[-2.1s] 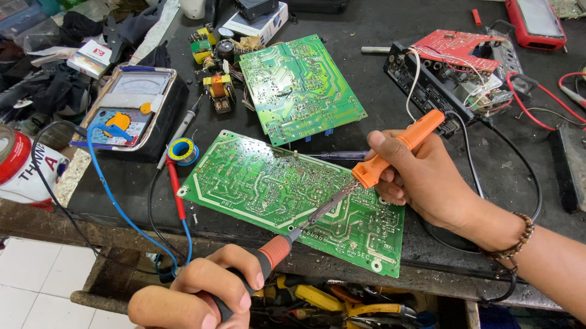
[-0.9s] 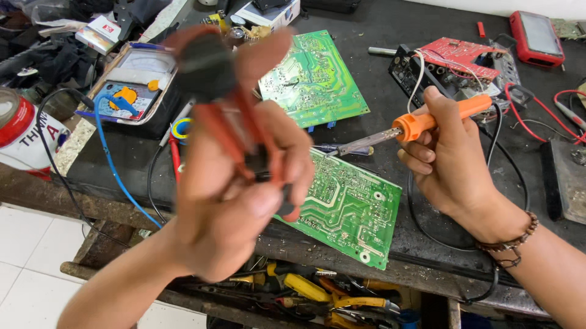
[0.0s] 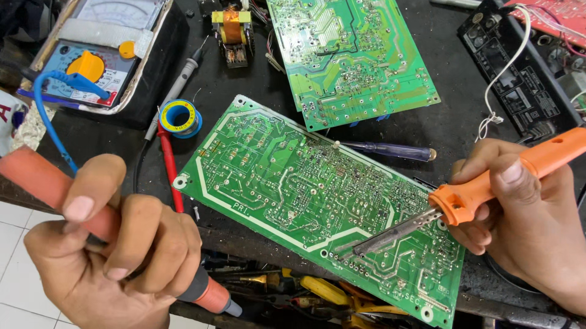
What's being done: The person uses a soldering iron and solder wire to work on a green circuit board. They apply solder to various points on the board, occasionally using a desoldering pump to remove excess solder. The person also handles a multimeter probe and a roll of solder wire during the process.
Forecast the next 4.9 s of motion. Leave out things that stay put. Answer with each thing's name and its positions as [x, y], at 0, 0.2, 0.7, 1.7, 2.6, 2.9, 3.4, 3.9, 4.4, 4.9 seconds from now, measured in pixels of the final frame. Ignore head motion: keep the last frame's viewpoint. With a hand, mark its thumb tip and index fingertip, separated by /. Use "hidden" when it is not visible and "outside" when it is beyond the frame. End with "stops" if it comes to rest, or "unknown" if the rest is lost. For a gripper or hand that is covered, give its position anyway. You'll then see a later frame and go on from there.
orange soldering iron: [458, 201] [449, 196] [443, 196] [442, 193] [443, 193] [444, 193] [452, 200] [478, 181] [547, 127] [479, 173]
red and black desoldering pump: [133, 239] [145, 230] [156, 230] outside outside outside outside hidden hidden [115, 299]
left hand: [78, 228]/[85, 227] [75, 219]/[113, 217] [81, 227]/[138, 212] outside outside outside outside unknown
right hand: [498, 165]/[458, 184] [485, 167]/[452, 180] [477, 164]/[446, 183] [472, 152]/[442, 179] [468, 152]/[448, 188] [471, 151]/[460, 195] [479, 156]/[457, 205] [515, 133]/[480, 188] outside/[575, 141] [521, 124]/[479, 171]

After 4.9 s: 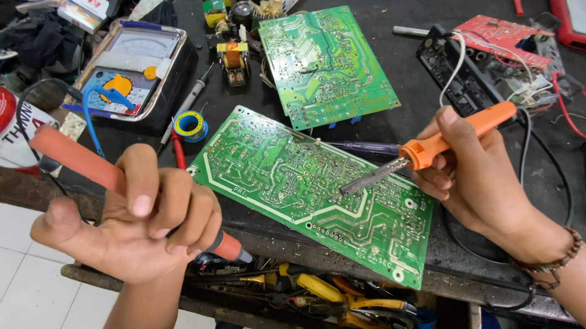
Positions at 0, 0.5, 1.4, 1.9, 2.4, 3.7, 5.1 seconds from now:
orange soldering iron: [422, 153] [428, 152] [419, 144] [450, 118] [482, 90] [468, 108] [438, 155]
red and black desoldering pump: [156, 201] [195, 186] [248, 279] outside outside [247, 323] [244, 167]
long green circuit board: [313, 190] [313, 190] [313, 190] [313, 190] [313, 190] [290, 217] [352, 220]
left hand: [62, 203]/[145, 211] [164, 194]/[191, 213] [289, 281]/[283, 299] unknown
right hand: [444, 112]/[423, 152] [452, 111]/[427, 141] [436, 105]/[422, 141] unknown

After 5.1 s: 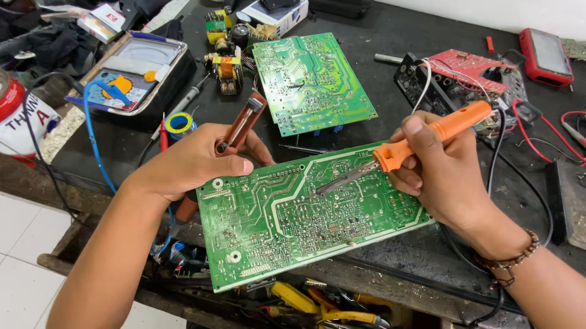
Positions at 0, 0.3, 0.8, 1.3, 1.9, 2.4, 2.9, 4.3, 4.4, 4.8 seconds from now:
orange soldering iron: [394, 155] [389, 155] [385, 156] stops
left hand: [255, 163]/[268, 162] [243, 144]/[259, 153] [237, 143]/[253, 155] [236, 142]/[252, 154] [236, 142]/[251, 154] [237, 143]/[253, 154] [241, 143]/[256, 151] [236, 140]/[256, 145] stops
right hand: [408, 120]/[397, 147] [405, 124]/[392, 143] [399, 124]/[392, 147] [398, 124]/[392, 147] [397, 124]/[388, 147] [390, 124]/[388, 151] [382, 129]/[399, 160] [392, 121]/[392, 151] [391, 122]/[393, 153] [391, 122]/[399, 152]

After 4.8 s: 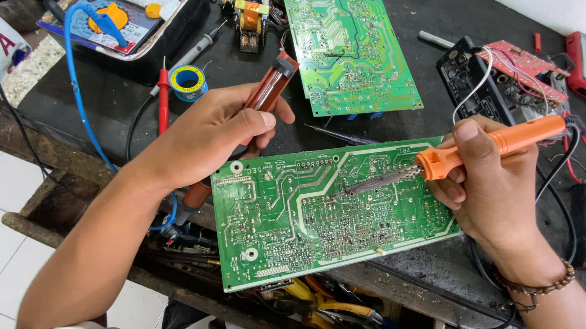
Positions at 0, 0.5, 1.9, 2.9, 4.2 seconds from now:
left hand: [270, 117]/[290, 125] [269, 116]/[290, 125] [266, 102]/[281, 118] [266, 104]/[281, 117] [264, 102]/[281, 114]
right hand: [462, 123]/[460, 159] [461, 123]/[449, 153] [467, 122]/[457, 160] [470, 119]/[449, 155] [467, 121]/[457, 154]

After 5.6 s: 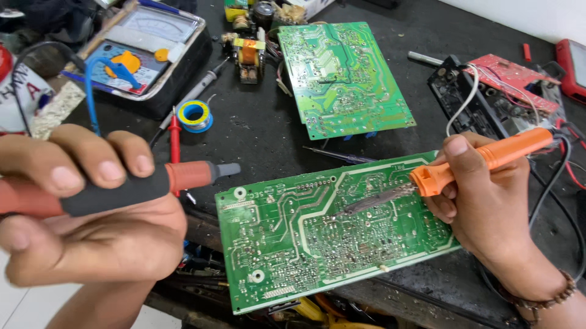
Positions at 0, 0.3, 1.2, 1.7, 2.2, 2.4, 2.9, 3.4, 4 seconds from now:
orange soldering iron: [431, 179] [433, 177] [433, 180] [437, 180] [437, 180] [437, 180] [475, 164] [496, 160] [440, 178]
red and black desoldering pump: [92, 194] [95, 138] [112, 234] [266, 296] [289, 297] [295, 294] [362, 318] [142, 266] [74, 212]
left hand: [24, 220]/[58, 205] [38, 121]/[28, 100] [48, 240]/[35, 214] outside [302, 316]/outside [306, 315]/outside outside/[395, 313] unknown
right hand: [453, 139]/[445, 174] [453, 138]/[447, 171] [452, 139]/[455, 185] [456, 138]/[459, 186] [456, 139]/[463, 186] [455, 139]/[463, 184] [513, 122]/[499, 178] [539, 113]/[511, 165] [467, 140]/[452, 180]

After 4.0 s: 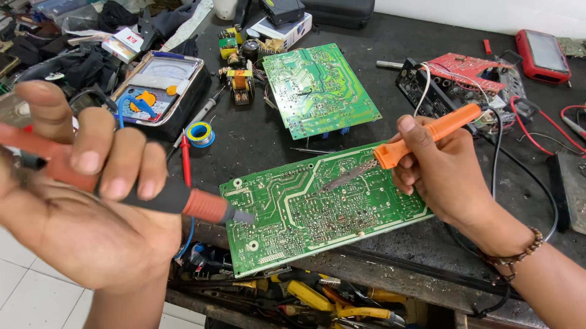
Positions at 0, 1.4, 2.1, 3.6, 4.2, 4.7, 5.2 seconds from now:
orange soldering iron: [392, 154] [389, 156] [389, 156] [427, 130] [416, 142] [411, 156] [413, 152]
red and black desoldering pump: [119, 183] [234, 226] [241, 222] [324, 122] [133, 189] [144, 194] [146, 181]
left hand: outside/[47, 102] [251, 244]/[229, 221] [257, 239]/[235, 219] [328, 138]/[348, 97] [100, 172]/[93, 193] [105, 182]/[103, 198] [101, 164]/[106, 170]
right hand: [405, 119]/[402, 153] [399, 123]/[405, 155] [398, 123]/[407, 156] [456, 93]/[448, 132] [435, 111]/[424, 135] [423, 126]/[421, 148] [427, 119]/[419, 141]

